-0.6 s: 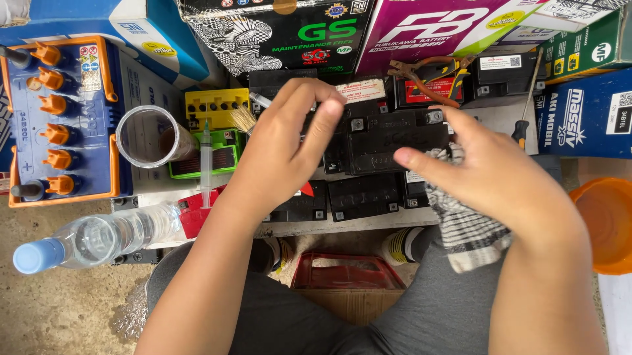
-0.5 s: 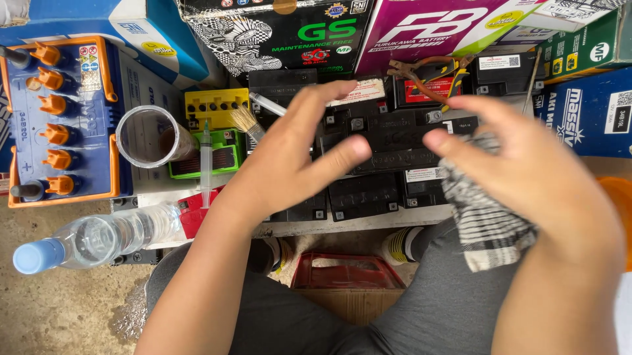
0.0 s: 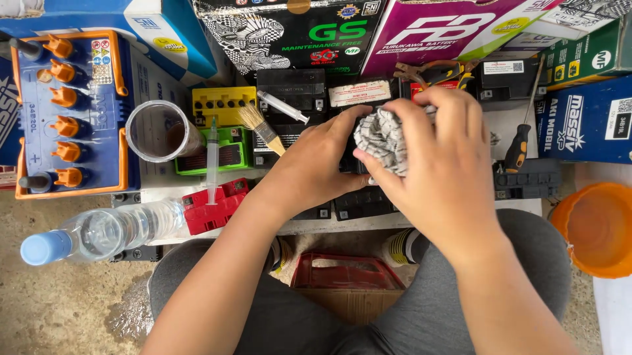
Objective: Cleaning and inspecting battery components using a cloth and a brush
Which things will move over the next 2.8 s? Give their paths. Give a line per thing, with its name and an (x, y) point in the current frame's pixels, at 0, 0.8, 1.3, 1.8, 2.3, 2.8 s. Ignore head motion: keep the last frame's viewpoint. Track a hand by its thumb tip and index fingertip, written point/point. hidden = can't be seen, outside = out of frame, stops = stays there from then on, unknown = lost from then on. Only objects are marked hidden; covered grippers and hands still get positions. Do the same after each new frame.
black and white checked cloth: (383, 140) (462, 181) (379, 120) (307, 51) (320, 80) (323, 85)
wooden paintbrush with red tip: (269, 137) (269, 137) (269, 137) (294, 163) (293, 167) (292, 171)
left hand: (368, 182)/(368, 110) (377, 183)/(364, 97) (336, 163)/(365, 84) (292, 103)/(286, 37) (322, 109)/(307, 60) (319, 82)/(308, 55)
right hand: (370, 143)/(406, 104) (444, 151)/(451, 129) (408, 202)/(438, 87) (309, 194)/(289, 169) (326, 187)/(298, 159) (318, 193)/(316, 193)

